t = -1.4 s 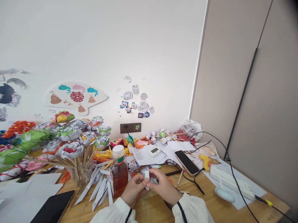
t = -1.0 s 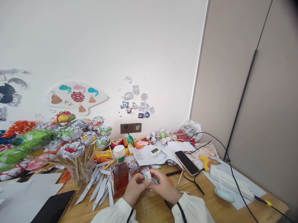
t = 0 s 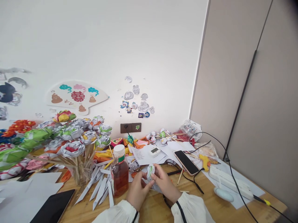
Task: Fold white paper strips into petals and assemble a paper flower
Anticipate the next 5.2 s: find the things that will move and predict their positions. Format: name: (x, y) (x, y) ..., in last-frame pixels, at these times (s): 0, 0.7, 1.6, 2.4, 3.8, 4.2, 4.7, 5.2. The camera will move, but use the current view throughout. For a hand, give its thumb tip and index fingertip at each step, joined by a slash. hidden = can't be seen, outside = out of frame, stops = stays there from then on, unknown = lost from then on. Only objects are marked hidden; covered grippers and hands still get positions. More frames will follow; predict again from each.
left hand: (153, 180)/(149, 179) (151, 176)/(148, 172) (150, 176)/(148, 174) (153, 181)/(152, 181) (150, 175)/(148, 171) (144, 172)/(139, 171) (150, 178)/(149, 173) (148, 175)/(142, 178)
right hand: (152, 174)/(150, 165) (149, 182)/(150, 165) (170, 159)/(169, 155) (155, 170)/(156, 169) (153, 174)/(152, 173) (154, 172)/(154, 167) (152, 176)/(151, 173) (158, 167)/(159, 162)

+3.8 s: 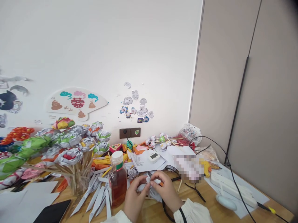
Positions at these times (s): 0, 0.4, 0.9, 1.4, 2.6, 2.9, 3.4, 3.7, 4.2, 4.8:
white folded paper flower: (148, 182) (146, 183) (148, 183) (149, 182) (144, 185) (143, 188) (149, 187) (153, 195) (148, 191) (145, 191)
left hand: (149, 183)/(147, 178) (143, 180)/(138, 179) (149, 186)/(148, 181) (147, 183)/(141, 187) (141, 179)/(140, 183) (140, 181)/(140, 182) (146, 182)/(142, 181) (154, 190)/(151, 187) (150, 185)/(145, 182) (148, 184)/(144, 183)
right hand: (153, 182)/(152, 181) (153, 179)/(153, 174) (151, 184)/(150, 181) (158, 174)/(158, 169) (154, 187)/(154, 190) (148, 200)/(149, 201) (157, 175)/(156, 170) (154, 180)/(153, 176) (156, 188)/(151, 191) (150, 196)/(149, 194)

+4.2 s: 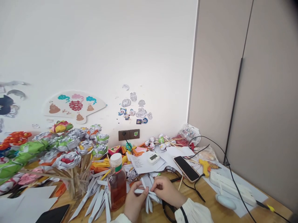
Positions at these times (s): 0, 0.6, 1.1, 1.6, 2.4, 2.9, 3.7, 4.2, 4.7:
white folded paper flower: (148, 193) (145, 193) (147, 184) (146, 185) (145, 186) (146, 186) (147, 189) (149, 188) (154, 189)
left hand: (149, 187)/(145, 184) (148, 186)/(144, 185) (151, 187)/(148, 179) (153, 190)/(148, 183) (152, 194)/(145, 180) (148, 189)/(147, 188) (152, 191)/(151, 185) (151, 191)/(153, 188) (156, 193)/(160, 188)
right hand: (155, 189)/(151, 193) (150, 198)/(148, 197) (152, 183)/(147, 181) (154, 185)/(148, 175) (148, 189)/(148, 190) (153, 181)/(151, 181) (150, 186)/(147, 182) (151, 187)/(148, 184) (152, 190)/(145, 189)

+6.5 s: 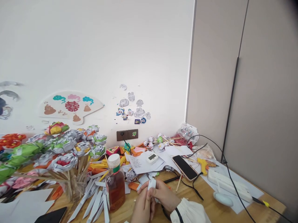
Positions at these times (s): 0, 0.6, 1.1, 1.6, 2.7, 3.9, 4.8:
white folded paper flower: (152, 185) (145, 180) (146, 182) (149, 185) stops
left hand: (152, 190)/(155, 186) (149, 185)/(142, 178) (148, 189)/(140, 177) (148, 185)/(144, 184) (145, 184)/(144, 185) (147, 189)/(147, 187) (144, 188)/(146, 183)
right hand: (150, 191)/(143, 189) (151, 183)/(147, 178) (152, 180)/(152, 178) (151, 182)/(150, 175) (149, 185)/(148, 185) (154, 194)/(148, 184) (154, 191)/(151, 185)

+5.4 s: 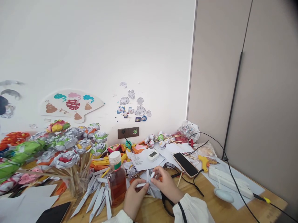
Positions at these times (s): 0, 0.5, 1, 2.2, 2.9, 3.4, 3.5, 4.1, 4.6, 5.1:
white folded paper flower: (149, 181) (148, 184) (148, 182) (148, 183) (148, 185) (150, 196) stops
left hand: (148, 183)/(146, 183) (149, 184)/(148, 178) (146, 186)/(147, 180) (145, 186)/(147, 182) (149, 185)/(147, 185) (150, 188)/(146, 187) (149, 187)/(145, 188) (146, 188)/(145, 191) (145, 190)/(148, 189) (146, 190)/(147, 194)
right hand: (153, 180)/(152, 174) (154, 184)/(150, 177) (153, 183)/(149, 180) (151, 184)/(148, 185) (151, 184)/(152, 182) (151, 185)/(151, 183) (151, 186)/(151, 183) (151, 190)/(150, 184) stops

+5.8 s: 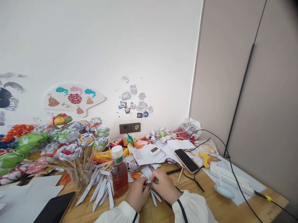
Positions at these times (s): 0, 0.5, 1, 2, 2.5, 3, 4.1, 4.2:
white folded paper flower: (150, 188) (151, 190) (150, 193) (149, 187) (151, 185) (150, 181) stops
left hand: (147, 184)/(149, 186) (147, 185)/(149, 188) (145, 189)/(148, 190) (143, 181)/(144, 185) (150, 181)/(148, 187) (147, 177)/(148, 172) (147, 178)/(148, 175) (147, 177)/(148, 175)
right hand: (155, 183)/(151, 184) (153, 185)/(151, 184) (154, 186)/(151, 190) (153, 177)/(155, 178) (153, 178)/(152, 176) (151, 176)/(148, 173) stops

